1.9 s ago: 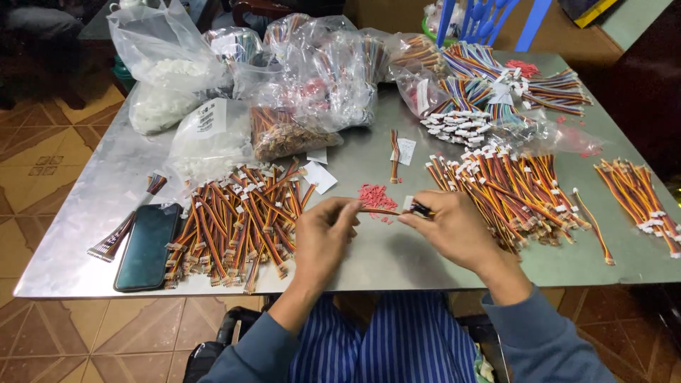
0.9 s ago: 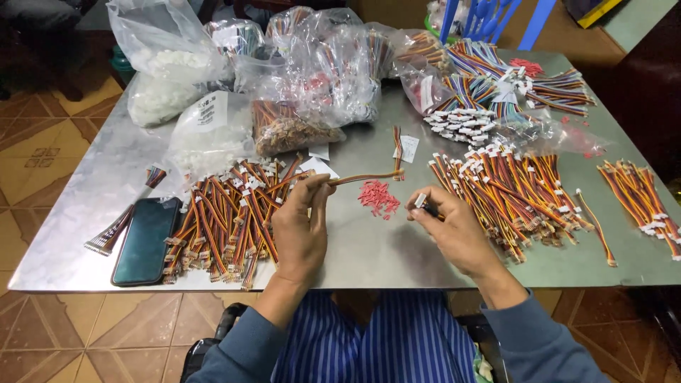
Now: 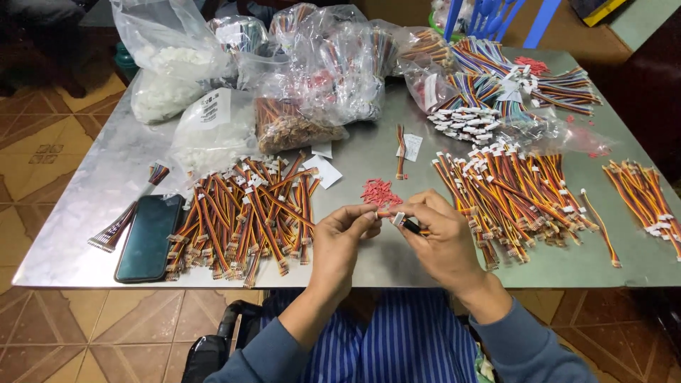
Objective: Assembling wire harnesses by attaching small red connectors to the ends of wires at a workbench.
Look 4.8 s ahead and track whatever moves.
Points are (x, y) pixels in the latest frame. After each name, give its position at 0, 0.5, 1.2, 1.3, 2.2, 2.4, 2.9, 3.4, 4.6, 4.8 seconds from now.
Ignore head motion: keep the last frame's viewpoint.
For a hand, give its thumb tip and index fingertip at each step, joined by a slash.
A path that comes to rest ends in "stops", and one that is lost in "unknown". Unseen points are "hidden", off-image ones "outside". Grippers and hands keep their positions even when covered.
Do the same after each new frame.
small black tool with white tip: (406, 222) (414, 217) (399, 215) (390, 220) (389, 221) (385, 219) (421, 214) (403, 227) (415, 203) (408, 205)
orange and brown wire harness: (392, 212) (397, 214) (404, 211) (394, 213) (393, 215) (390, 216) (398, 217) (384, 227) hidden hidden
orange and brown wire harness: hidden hidden hidden hidden hidden hidden hidden hidden (372, 207) (335, 182)
left hand: (374, 214)/(376, 208) (386, 218)/(386, 209) (373, 211)/(374, 207) (373, 212)/(375, 206) (379, 216)/(382, 209) (379, 217)/(383, 210) (362, 207)/(371, 200) (373, 217)/(364, 202) (351, 203)/(358, 194) (318, 175)/(321, 165)
right hand: (393, 219)/(387, 209) (385, 222)/(394, 221) (397, 217)/(399, 229) (393, 222)/(398, 235) (392, 220)/(404, 239) (382, 223)/(399, 240) (404, 224)/(422, 243) (385, 236)/(398, 250) (393, 217)/(407, 225) (391, 220)/(394, 213)

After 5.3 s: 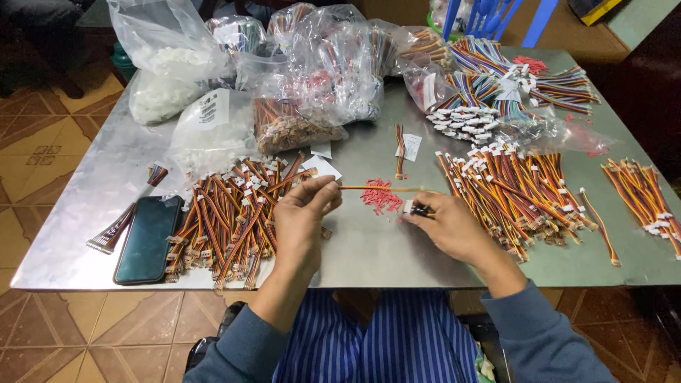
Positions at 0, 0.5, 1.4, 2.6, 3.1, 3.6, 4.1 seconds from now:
small black tool with white tip: (417, 210) (400, 222) (403, 221) (398, 219) (389, 219) (406, 210) (418, 203)
orange and brown wire harness: (372, 188) (370, 181) (408, 212) (388, 221) (396, 216) (393, 215) (367, 226)
left hand: (336, 185)/(332, 178) (344, 191)/(339, 185) (371, 214)/(372, 204) (378, 212)/(379, 202) (382, 217)/(383, 209) (372, 213)/(374, 204) (336, 198)/(341, 187)
right hand: (404, 217)/(404, 211) (405, 230)/(401, 223) (393, 222)/(386, 205) (377, 218)/(380, 210) (390, 220)/(402, 236) (393, 221)/(403, 218) (394, 216)/(402, 213)

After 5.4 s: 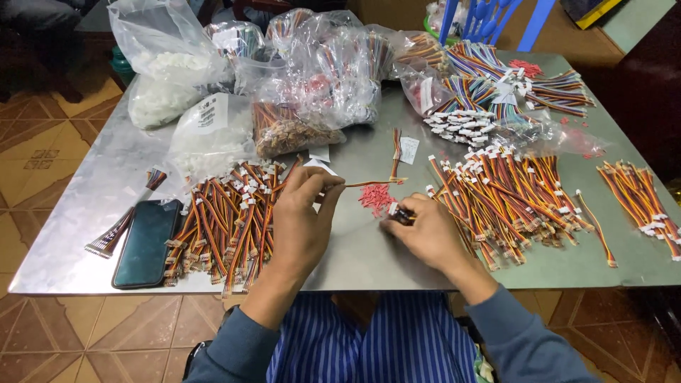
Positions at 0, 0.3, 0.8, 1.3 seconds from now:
small black tool with white tip: (400, 213) (405, 212) (419, 206) (408, 217)
orange and brown wire harness: (360, 184) (366, 183) (380, 193) (410, 196)
left hand: (339, 187)/(340, 182) (340, 188)/(334, 184) (360, 203)/(356, 195) (362, 210)/(364, 200)
right hand: (385, 225)/(397, 221) (394, 218)/(395, 216) (389, 210)/(389, 199) (382, 220)/(379, 209)

